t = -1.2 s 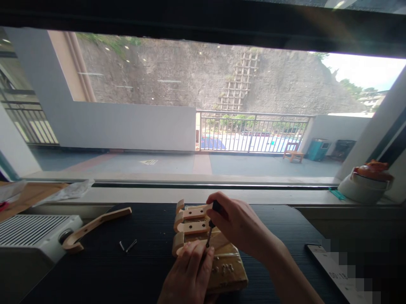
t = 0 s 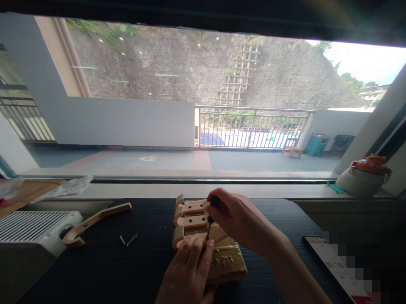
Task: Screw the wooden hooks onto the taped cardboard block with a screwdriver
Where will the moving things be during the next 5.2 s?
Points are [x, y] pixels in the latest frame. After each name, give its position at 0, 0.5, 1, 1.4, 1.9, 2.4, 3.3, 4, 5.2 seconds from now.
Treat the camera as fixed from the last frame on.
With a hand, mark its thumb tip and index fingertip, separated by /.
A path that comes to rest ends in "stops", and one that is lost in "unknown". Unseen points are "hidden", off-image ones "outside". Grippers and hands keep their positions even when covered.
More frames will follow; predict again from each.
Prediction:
right hand: [212, 207]/[211, 207] [211, 208]/[208, 205] [210, 206]/[208, 211] [213, 197]/[216, 204] [214, 200]/[217, 205] [213, 200]/[214, 203] [203, 212]/[207, 211] [212, 203]/[213, 202] [213, 202]/[212, 200]

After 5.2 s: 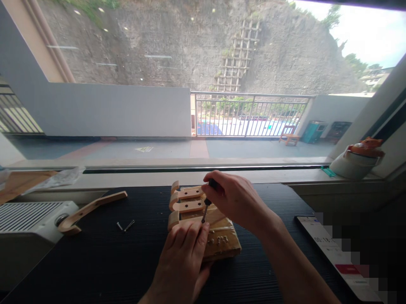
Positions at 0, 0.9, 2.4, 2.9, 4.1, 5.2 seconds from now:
right hand: [207, 186]/[207, 185] [206, 186]/[212, 187] [206, 185]/[209, 189] [208, 184]/[211, 186] [207, 184]/[206, 185] [201, 191]/[200, 191]

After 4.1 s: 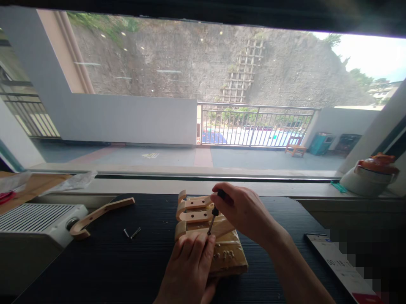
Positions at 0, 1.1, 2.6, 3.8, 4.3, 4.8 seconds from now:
right hand: [215, 195]/[214, 196] [211, 202]/[208, 202] [213, 203]/[210, 202] [213, 198]/[213, 199] [214, 200]/[207, 195] [214, 200]/[207, 196]

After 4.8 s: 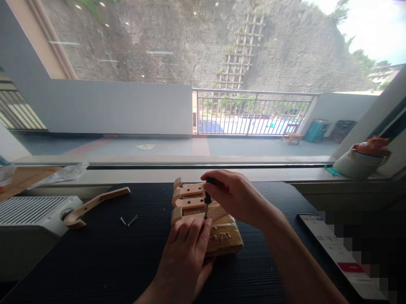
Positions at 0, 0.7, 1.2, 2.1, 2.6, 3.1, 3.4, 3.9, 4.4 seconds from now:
right hand: [208, 185]/[202, 181] [204, 185]/[212, 190] [205, 184]/[210, 184] [207, 186]/[202, 187] [209, 179]/[204, 176] [208, 183]/[201, 179] [206, 182]/[206, 182] [207, 183]/[210, 186] [202, 187]/[203, 186]

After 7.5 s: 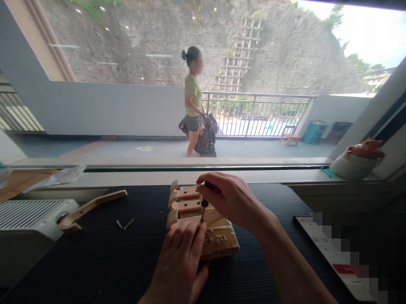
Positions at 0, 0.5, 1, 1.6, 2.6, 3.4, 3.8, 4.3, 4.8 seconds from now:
right hand: [201, 189]/[199, 186] [205, 190]/[203, 187] [204, 187]/[205, 188] [203, 192]/[202, 194] [206, 189]/[204, 194] [206, 183]/[212, 188] [207, 184]/[208, 189] [202, 191]/[205, 191] [201, 191]/[203, 193]

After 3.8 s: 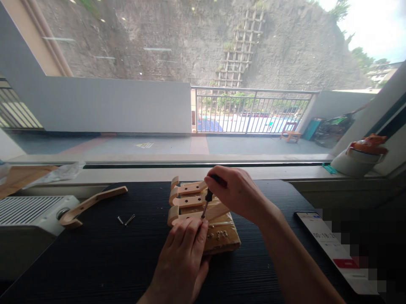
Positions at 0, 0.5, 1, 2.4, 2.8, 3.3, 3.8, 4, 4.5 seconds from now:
left hand: [200, 248]/[210, 223] [201, 248]/[210, 224] [201, 249]/[210, 223] [200, 248]/[210, 224] [202, 249]/[210, 224] [185, 231]/[191, 210] [186, 223]/[179, 193] stops
right hand: [209, 180]/[210, 185] [204, 187]/[206, 187] [203, 187]/[205, 189] [204, 183]/[203, 187] [203, 189]/[203, 190] [201, 189]/[199, 190] [204, 190]/[202, 189] [205, 183]/[208, 185] [206, 183]/[209, 185]

